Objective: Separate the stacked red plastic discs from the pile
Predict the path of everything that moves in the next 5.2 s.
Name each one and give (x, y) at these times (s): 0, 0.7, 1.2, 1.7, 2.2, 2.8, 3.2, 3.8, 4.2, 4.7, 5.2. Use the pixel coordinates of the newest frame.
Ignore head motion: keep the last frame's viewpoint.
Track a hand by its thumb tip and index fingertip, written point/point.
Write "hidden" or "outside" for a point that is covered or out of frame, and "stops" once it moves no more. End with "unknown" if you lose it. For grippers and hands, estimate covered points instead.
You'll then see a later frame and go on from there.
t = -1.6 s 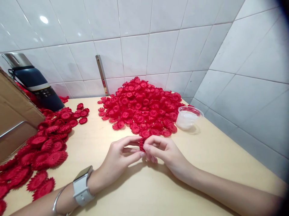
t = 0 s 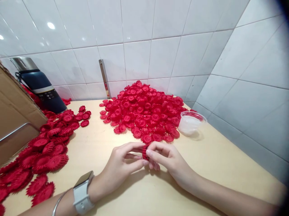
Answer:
red serrated disc stack: (145, 152) (145, 154) (145, 153) (141, 154) (141, 152) (138, 152) (137, 148) (144, 152) stops
red serrated disc: hidden hidden hidden hidden hidden (145, 159) (150, 150) hidden hidden hidden hidden
left hand: (149, 162)/(149, 149) (147, 162)/(149, 149) (149, 164)/(152, 152) (138, 153)/(142, 147) (141, 155)/(144, 149) (134, 150)/(141, 149) (137, 150)/(140, 144) (143, 156)/(147, 146) stops
right hand: (145, 152)/(149, 161) (145, 154)/(148, 159) (150, 164)/(150, 163) (150, 165)/(150, 165) (143, 156)/(147, 162) (149, 166)/(151, 166) (151, 145)/(160, 150) (144, 152)/(146, 155) stops

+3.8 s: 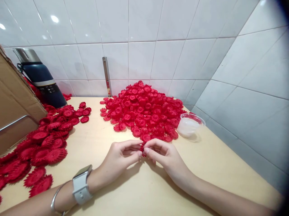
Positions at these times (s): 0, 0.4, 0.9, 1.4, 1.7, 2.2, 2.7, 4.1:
right hand: (144, 149)/(146, 152) (143, 149)/(147, 152) (143, 151)/(146, 152) (144, 151)/(145, 153) (144, 151)/(145, 154) (143, 152)/(144, 157) (145, 154)/(147, 158) (144, 155)/(145, 157)

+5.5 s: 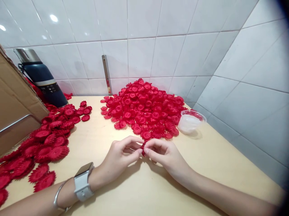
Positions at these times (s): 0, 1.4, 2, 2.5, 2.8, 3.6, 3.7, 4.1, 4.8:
red serrated disc stack: (144, 149) (144, 148) (143, 147) (143, 147) (142, 147) (144, 147) (144, 147) (144, 147) (140, 156)
left hand: (142, 151)/(145, 147) (142, 150)/(144, 141) (141, 146)/(143, 141) (140, 146)/(143, 141) (140, 145)/(143, 141) (146, 152)/(144, 141) (144, 149)/(144, 140) (146, 154)/(144, 142) (136, 149)/(139, 141)
right hand: (145, 151)/(145, 154) (145, 151)/(146, 152) (143, 148)/(144, 153) (144, 149)/(144, 153) (143, 149)/(143, 153) (144, 151)/(147, 154) (144, 150)/(146, 153) (145, 151)/(146, 154) (147, 171)/(148, 171)

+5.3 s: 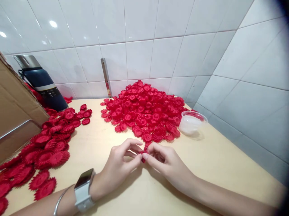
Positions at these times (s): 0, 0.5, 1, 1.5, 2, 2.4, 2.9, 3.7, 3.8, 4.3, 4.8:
red serrated disc stack: (143, 157) (139, 154) (138, 162) (141, 165) stops
red serrated disc: hidden (149, 173) (149, 149) (149, 152) (150, 155) (149, 152) (145, 152) (146, 153) (146, 153) (148, 156) (149, 155)
left hand: (142, 156)/(143, 146) (134, 152)/(134, 152) (138, 158)/(142, 160) (148, 158)/(149, 158) (148, 159)/(149, 161) (146, 156)/(149, 161) (143, 149)/(146, 156) (144, 150)/(148, 158) (144, 150)/(148, 157) (146, 154)/(149, 160) (146, 156)/(148, 161)
right hand: (144, 155)/(148, 161) (156, 185)/(162, 186) (151, 148)/(158, 155) (151, 149)/(155, 160) (150, 154)/(155, 162) (148, 155)/(153, 159) (148, 152)/(153, 158) (146, 155)/(151, 158) (147, 153)/(151, 158) (151, 147)/(152, 157) (147, 149)/(152, 159)

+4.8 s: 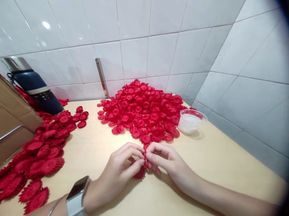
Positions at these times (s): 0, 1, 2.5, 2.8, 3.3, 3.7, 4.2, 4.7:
right hand: (144, 153)/(150, 163) (144, 159)/(149, 166) (144, 159)/(149, 164) (144, 159)/(149, 164) (143, 161)/(148, 165) (142, 164)/(146, 166) (142, 164)/(146, 164) (145, 153)/(149, 163)

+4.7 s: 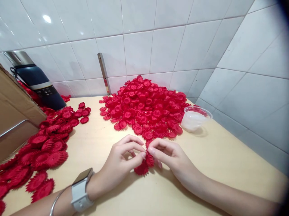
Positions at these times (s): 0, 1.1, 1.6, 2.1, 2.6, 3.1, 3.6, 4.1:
red serrated disc stack: (141, 167) (141, 167) (141, 167) (141, 167) (141, 167) (141, 167) (142, 162) (144, 157)
red serrated disc: (149, 158) (148, 148) (147, 150) (147, 152) (137, 145) (124, 127) (124, 133) (124, 133)
red serrated disc: hidden hidden hidden hidden (148, 149) (156, 135) hidden hidden
left hand: (145, 153)/(148, 159) (146, 152)/(149, 155) (145, 151)/(147, 157) (145, 153)/(147, 161) (135, 141)/(136, 145) (122, 129)/(122, 132) (146, 160)/(149, 151) (144, 155)/(146, 144)
right hand: (148, 148)/(152, 158) (148, 148)/(148, 154) (148, 152)/(148, 156) (146, 155)/(151, 159) (150, 154)/(155, 158) (159, 133)/(159, 135) (157, 138)/(157, 136) (148, 154)/(151, 160)

